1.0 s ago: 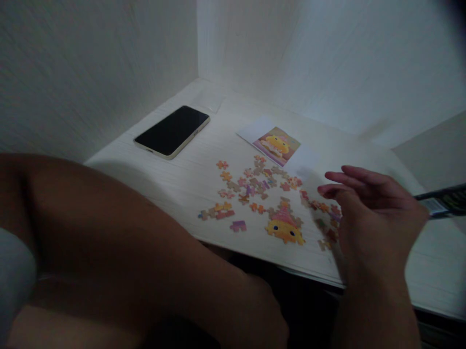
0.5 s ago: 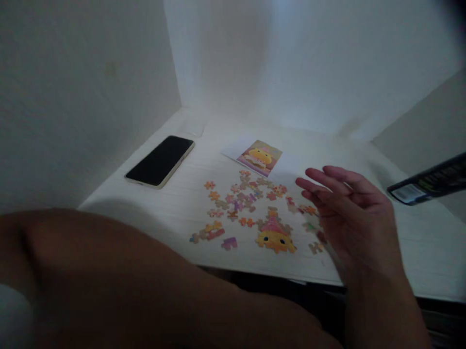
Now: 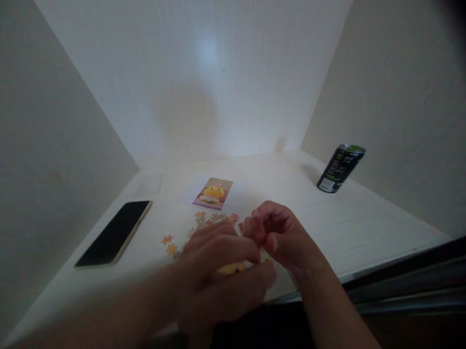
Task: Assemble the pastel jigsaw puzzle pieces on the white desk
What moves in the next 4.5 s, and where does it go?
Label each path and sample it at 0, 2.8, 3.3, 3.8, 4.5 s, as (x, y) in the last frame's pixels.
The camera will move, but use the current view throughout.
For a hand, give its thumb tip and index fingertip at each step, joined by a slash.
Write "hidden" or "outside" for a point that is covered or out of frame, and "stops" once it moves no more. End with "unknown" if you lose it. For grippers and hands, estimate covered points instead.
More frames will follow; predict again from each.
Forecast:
right hand: (268, 249)/(258, 221) (266, 288)/(267, 271) (267, 287)/(263, 273) (299, 236)/(248, 239) (376, 202)/(274, 172)

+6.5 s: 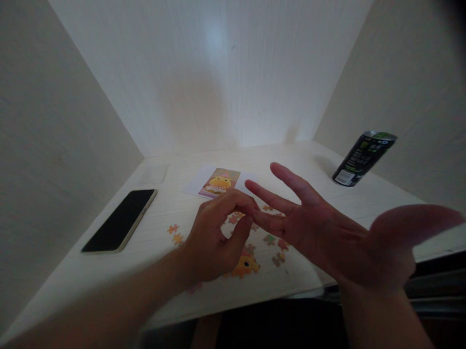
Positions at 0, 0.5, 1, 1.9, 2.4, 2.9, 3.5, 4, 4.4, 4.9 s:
left hand: (254, 224)/(257, 217) (256, 228)/(257, 225) (252, 214)/(253, 210) (254, 220)/(259, 213) (252, 217)/(253, 215) (255, 203)/(251, 204) (251, 197)/(252, 203) (247, 198)/(249, 203) (252, 200)/(252, 204) (251, 198)/(251, 203)
right hand: (441, 188)/(271, 166) (419, 188)/(277, 166) (383, 211)/(266, 168) (423, 201)/(281, 162) (357, 207)/(277, 164) (336, 277)/(277, 172) (250, 298)/(264, 183) (232, 298)/(254, 183) (314, 266)/(283, 170) (244, 280)/(262, 180)

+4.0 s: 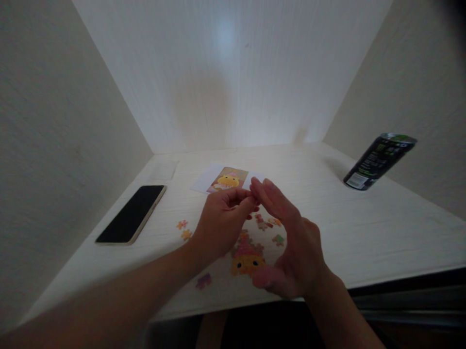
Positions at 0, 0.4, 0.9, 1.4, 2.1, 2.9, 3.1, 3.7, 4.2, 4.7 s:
left hand: (258, 197)/(260, 202) (264, 199)/(263, 203) (262, 197)/(261, 202) (260, 198)/(260, 201) (259, 197)/(254, 198) (256, 200)/(253, 200) (253, 200)/(252, 200) (259, 206)/(263, 189) (260, 230)/(270, 202) (261, 225)/(273, 203)
right hand: (247, 294)/(272, 181) (335, 267)/(300, 170) (259, 278)/(277, 178) (263, 276)/(278, 177) (338, 242)/(290, 164) (331, 249)/(289, 167) (336, 245)/(288, 165) (432, 188)/(308, 155) unknown

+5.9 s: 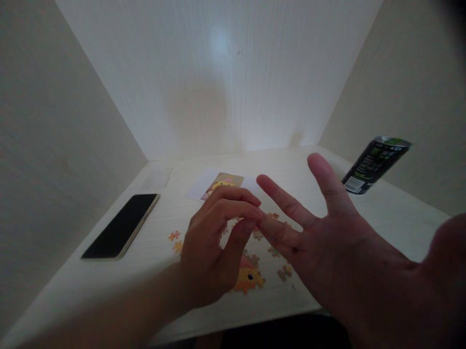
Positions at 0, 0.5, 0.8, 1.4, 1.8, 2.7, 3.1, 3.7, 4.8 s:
left hand: (251, 226)/(262, 219) (255, 233)/(265, 229) (256, 234)/(264, 233) (266, 239)/(269, 227) (263, 236)/(270, 234) (261, 226)/(264, 226) (260, 225)/(260, 220) (246, 223)/(241, 214) (251, 234)/(243, 207)
right hand: outside/(314, 157) (450, 265)/(311, 164) (403, 250)/(311, 166) outside/(310, 163) outside/(305, 164) outside/(303, 164) (443, 194)/(298, 163) (416, 218)/(292, 170) (318, 300)/(339, 192)

